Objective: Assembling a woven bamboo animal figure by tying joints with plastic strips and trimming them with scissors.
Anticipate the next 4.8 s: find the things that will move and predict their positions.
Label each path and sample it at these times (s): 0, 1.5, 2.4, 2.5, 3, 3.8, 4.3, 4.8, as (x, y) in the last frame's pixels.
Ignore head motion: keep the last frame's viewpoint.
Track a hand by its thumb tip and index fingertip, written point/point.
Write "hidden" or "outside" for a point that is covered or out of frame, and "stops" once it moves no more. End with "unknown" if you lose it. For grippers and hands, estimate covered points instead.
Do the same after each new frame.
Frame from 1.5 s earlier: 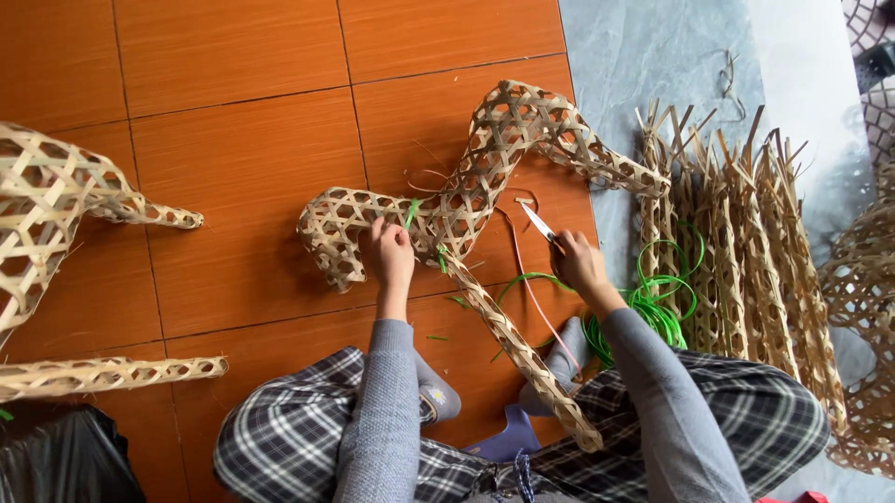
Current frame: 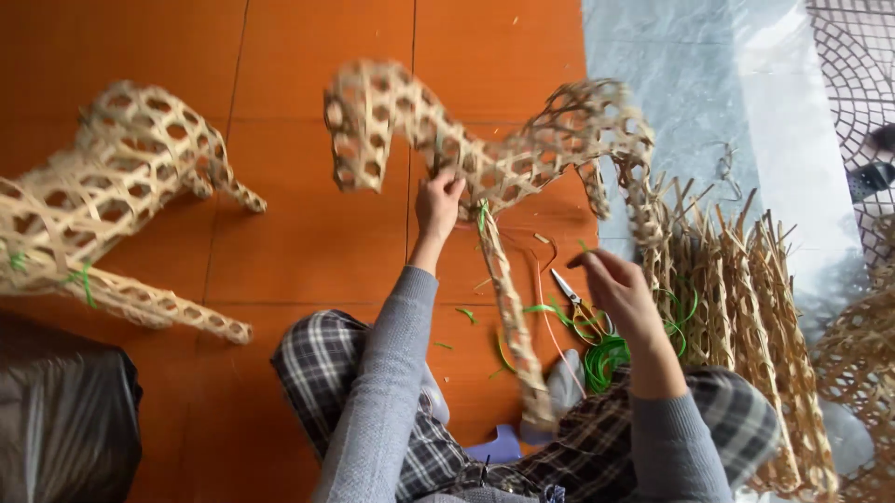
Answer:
woven bamboo horse figure: (503, 168) (541, 179) (529, 173) (528, 173) (519, 172) (532, 169) (524, 168) (521, 172)
short green plastic strip: (583, 249) hidden hidden hidden (522, 216) hidden hidden hidden
left hand: (466, 187)/(461, 187) (498, 192)/(491, 182) (501, 176)/(512, 176) (499, 173)/(510, 180) (487, 172)/(495, 172) (509, 182)/(517, 177) (494, 187)/(493, 189) (496, 216)/(494, 227)
right hand: (586, 258)/(569, 264) (511, 216)/(508, 234) (503, 216)/(499, 233) (503, 216)/(500, 230) (544, 230)/(534, 224) (516, 191)/(505, 179) (509, 193)/(503, 184) (506, 199)/(503, 191)

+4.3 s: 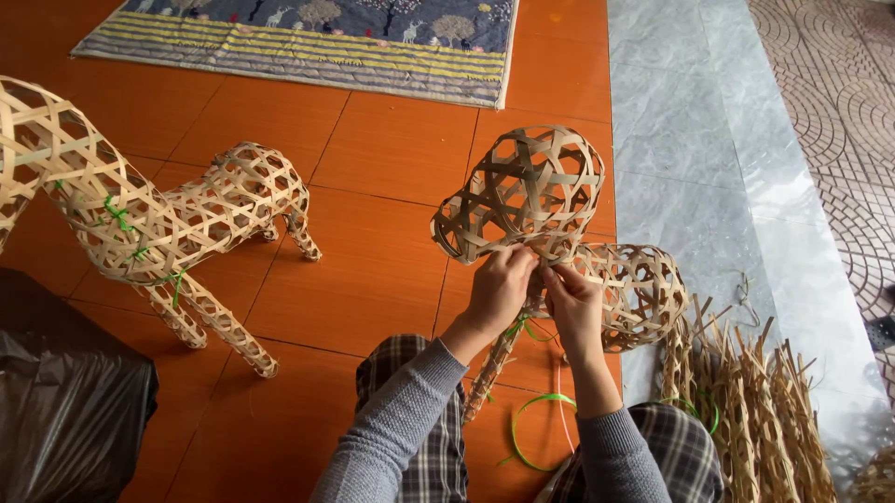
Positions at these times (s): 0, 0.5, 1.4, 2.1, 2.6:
left hand: (534, 263)/(533, 265) (537, 284)/(534, 293) (549, 285)/(549, 283) (544, 289)/(540, 293) (539, 275)/(543, 280)
right hand: (548, 269)/(542, 262) (545, 273)/(543, 267) (554, 277)/(543, 263) (544, 286)/(544, 288) (549, 282)/(542, 270)

